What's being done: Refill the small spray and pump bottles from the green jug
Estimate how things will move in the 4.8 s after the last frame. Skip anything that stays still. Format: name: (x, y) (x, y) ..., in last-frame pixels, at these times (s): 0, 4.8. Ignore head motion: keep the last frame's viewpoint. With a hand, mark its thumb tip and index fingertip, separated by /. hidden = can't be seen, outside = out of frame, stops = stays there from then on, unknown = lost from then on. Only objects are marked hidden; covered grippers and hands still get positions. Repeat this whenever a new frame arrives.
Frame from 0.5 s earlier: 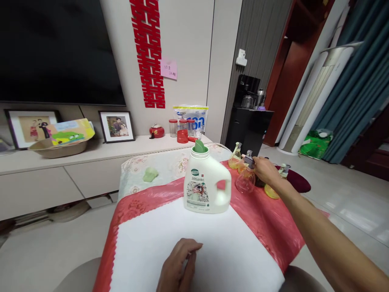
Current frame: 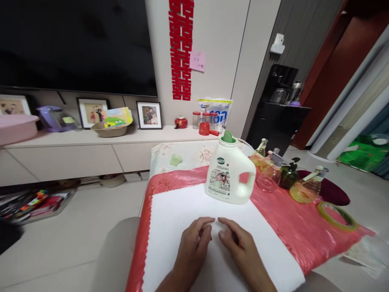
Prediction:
grey and pink trigger spray head: (275, 157) (248, 206)
right hand: (222, 229)/(219, 219) (231, 209)/(229, 201)

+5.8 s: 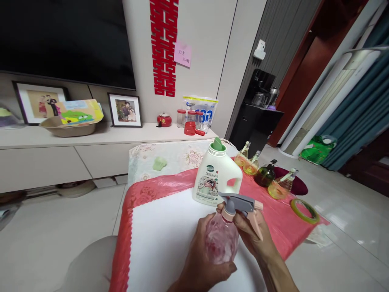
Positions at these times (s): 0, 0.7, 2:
pink translucent spray bottle: (221, 239) (229, 249) (189, 224)
grey and pink trigger spray head: (239, 204) (267, 186) hidden
left hand: (231, 267)/(217, 218) (238, 291)/(227, 226) (201, 227)/(175, 205)
right hand: (232, 217)/(225, 208) (265, 196)/(261, 183) (202, 211)/(198, 216)

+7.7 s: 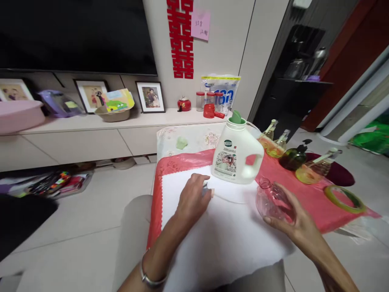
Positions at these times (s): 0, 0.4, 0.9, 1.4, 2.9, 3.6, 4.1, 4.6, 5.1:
pink translucent spray bottle: (274, 204) (270, 211) (279, 217) (268, 213) (239, 221) (239, 221) (239, 222) (241, 221) (237, 223)
grey and pink trigger spray head: (205, 187) (205, 192) (192, 189) (186, 192) (196, 201) (198, 203) (200, 203) (200, 206) (199, 211)
left hand: (208, 189)/(210, 178) (204, 197)/(203, 188) (199, 192)/(198, 185) (196, 194)/(193, 184) (204, 202)/(203, 189) (206, 203)/(203, 189) (208, 205)/(206, 191) (209, 211)/(209, 203) (217, 216)/(211, 212)
right hand: (267, 212)/(277, 183) (261, 221)/(274, 192) (271, 224)/(281, 197) (273, 222)/(270, 198) (241, 235)/(240, 206) (238, 234)/(241, 203) (239, 236)/(242, 204) (239, 236)/(242, 207) (236, 237)/(244, 203)

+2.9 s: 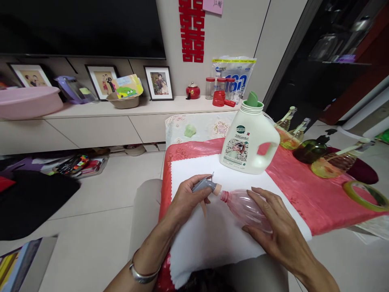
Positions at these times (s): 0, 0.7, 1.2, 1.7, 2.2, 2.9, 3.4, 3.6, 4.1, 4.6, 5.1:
pink translucent spray bottle: (247, 208) (247, 208) (248, 209) (249, 208) (246, 209) (241, 204) (241, 201) (242, 201) (250, 208) (252, 202) (240, 195)
grey and pink trigger spray head: (204, 187) (206, 188) (208, 189) (208, 191) (207, 196) (201, 189) (200, 191) (200, 191) (207, 198) (214, 186) (219, 160)
left hand: (212, 187)/(211, 176) (214, 189)/(211, 175) (216, 191)/(214, 178) (218, 196)/(217, 189) (225, 202)/(218, 198) (220, 194)/(214, 192) (219, 195)/(213, 193) (219, 194)/(212, 192) (230, 203)/(217, 202) (227, 194)/(220, 173) (258, 224)/(237, 176)
right hand: (249, 222)/(250, 194) (246, 220)/(251, 191) (247, 222)/(252, 192) (247, 222)/(252, 194) (244, 223)/(254, 191) (253, 221)/(258, 183) (251, 225)/(256, 181) (253, 216)/(259, 178) (260, 216)/(261, 190) (274, 197)/(261, 186) (262, 191)/(237, 180)

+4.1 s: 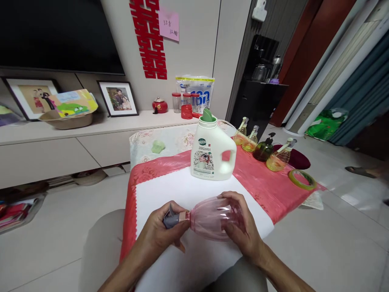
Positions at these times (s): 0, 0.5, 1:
pink translucent spray bottle: (216, 217) (220, 209) (208, 206)
grey and pink trigger spray head: (173, 219) (180, 203) (185, 174)
left hand: (195, 218)/(185, 220) (192, 209)/(187, 188) (223, 232)/(203, 187)
right hand: (224, 222)/(224, 196) (236, 200)/(228, 191) (226, 196)/(206, 190)

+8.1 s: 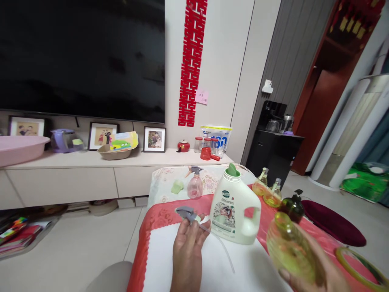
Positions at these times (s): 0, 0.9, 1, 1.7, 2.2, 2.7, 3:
yellow translucent spray bottle: (294, 250) (258, 173) (257, 173) (256, 169) (252, 166) (248, 161) (249, 159)
grey and cream trigger spray head: (188, 215) (193, 224) (192, 224) (194, 224) (196, 225) stops
left hand: (199, 219)/(195, 216) (202, 227)/(199, 226) (202, 227)/(199, 226) (203, 227)/(200, 226) (205, 228)/(203, 227) (205, 229)/(204, 229) (207, 231)/(203, 230)
right hand: (282, 265)/(286, 226) (260, 181)/(254, 160) (261, 180)/(252, 160) (264, 174)/(247, 158) (265, 167)/(243, 157) (259, 158)/(239, 155) (253, 157)/(239, 155)

